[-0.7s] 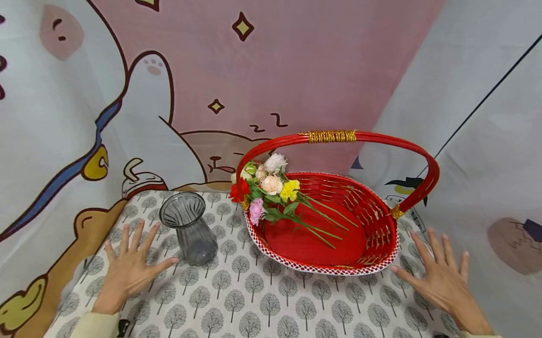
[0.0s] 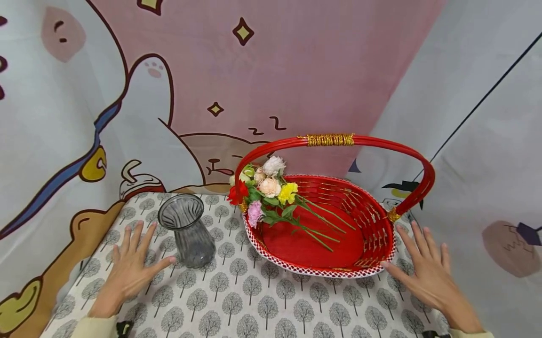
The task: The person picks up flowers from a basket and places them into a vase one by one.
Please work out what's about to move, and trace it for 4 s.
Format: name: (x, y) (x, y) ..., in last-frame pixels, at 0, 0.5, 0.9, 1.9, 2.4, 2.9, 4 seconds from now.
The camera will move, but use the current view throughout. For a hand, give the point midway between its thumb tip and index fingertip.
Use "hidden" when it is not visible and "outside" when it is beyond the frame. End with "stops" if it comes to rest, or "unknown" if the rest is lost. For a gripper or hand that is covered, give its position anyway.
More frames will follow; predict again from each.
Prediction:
left hand: (168, 240) (167, 234) (179, 239) (192, 240) stops
right hand: (399, 245) (382, 239) (371, 235) (344, 216) (330, 221) (316, 226) (310, 228)

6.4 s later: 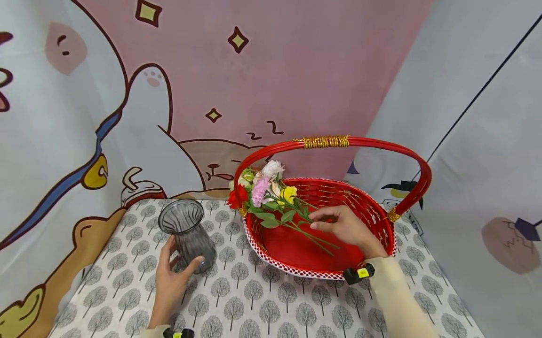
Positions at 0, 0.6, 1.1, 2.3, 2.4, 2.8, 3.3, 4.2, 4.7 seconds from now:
pink carnation: (274, 202) (259, 204) (246, 202) (219, 195) (218, 193) (207, 186) (195, 168) (194, 134) (197, 125)
right hand: (316, 224) (300, 228) (288, 228) (260, 227) (256, 226) (239, 223) (222, 208) (202, 173) (202, 163)

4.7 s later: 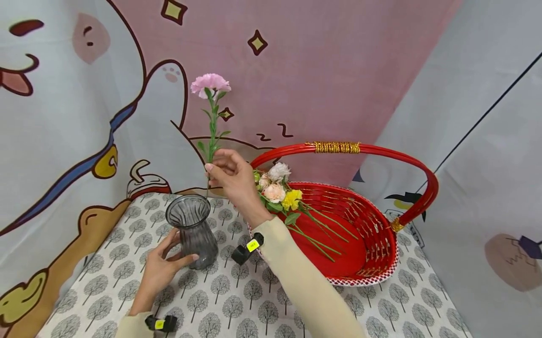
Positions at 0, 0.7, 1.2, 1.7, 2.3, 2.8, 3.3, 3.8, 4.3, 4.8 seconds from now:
pink carnation: (213, 122) (203, 131) (191, 152) (186, 161) (171, 177) (175, 198) stops
right hand: (214, 159) (209, 168) (202, 185) (198, 195) (196, 208) (198, 209) (210, 212) (230, 221) (260, 223) (283, 217)

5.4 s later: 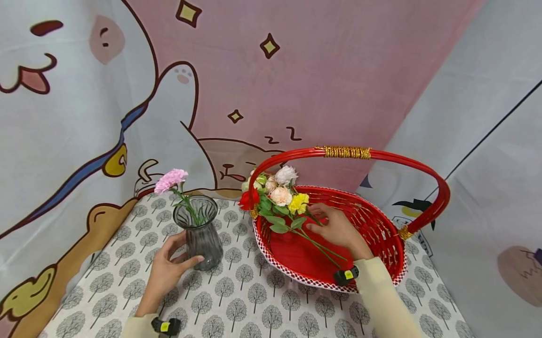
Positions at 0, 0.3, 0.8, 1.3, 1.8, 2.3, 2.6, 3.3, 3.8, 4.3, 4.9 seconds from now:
yellow carnation: (305, 209) (305, 209) (307, 209) (307, 210) (310, 210) (312, 207) (310, 208) (295, 215) (280, 215) (261, 198) (250, 184)
right hand: (313, 219) (320, 221) (327, 230) (328, 230) (332, 230) (332, 226) (328, 227) (311, 231) (295, 232) (273, 223) (256, 209)

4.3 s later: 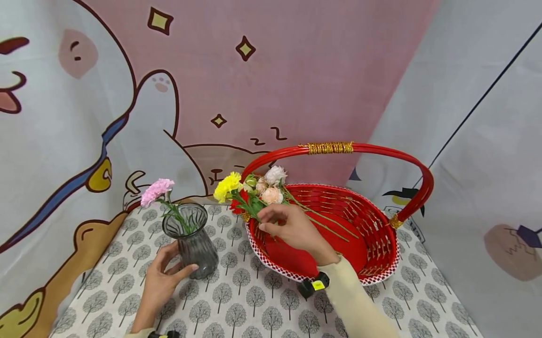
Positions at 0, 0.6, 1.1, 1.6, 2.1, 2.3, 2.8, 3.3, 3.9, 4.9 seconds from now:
yellow carnation: (242, 202) (232, 188) (218, 179) (206, 166) (207, 151) (207, 147) (204, 153) (199, 168) (191, 181) (188, 190)
right hand: (264, 225) (246, 212) (231, 203) (217, 189) (212, 171) (210, 166) (207, 172) (204, 185) (199, 199) (197, 208)

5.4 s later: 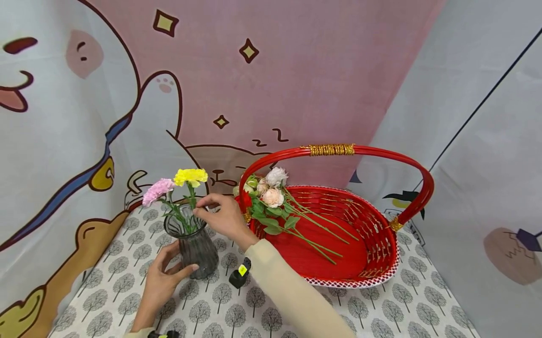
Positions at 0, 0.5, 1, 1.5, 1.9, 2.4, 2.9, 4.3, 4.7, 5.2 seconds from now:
right hand: (199, 209) (205, 210) (216, 217) (234, 222) (248, 222) (272, 216) (288, 226) (290, 241) (300, 245) (302, 241)

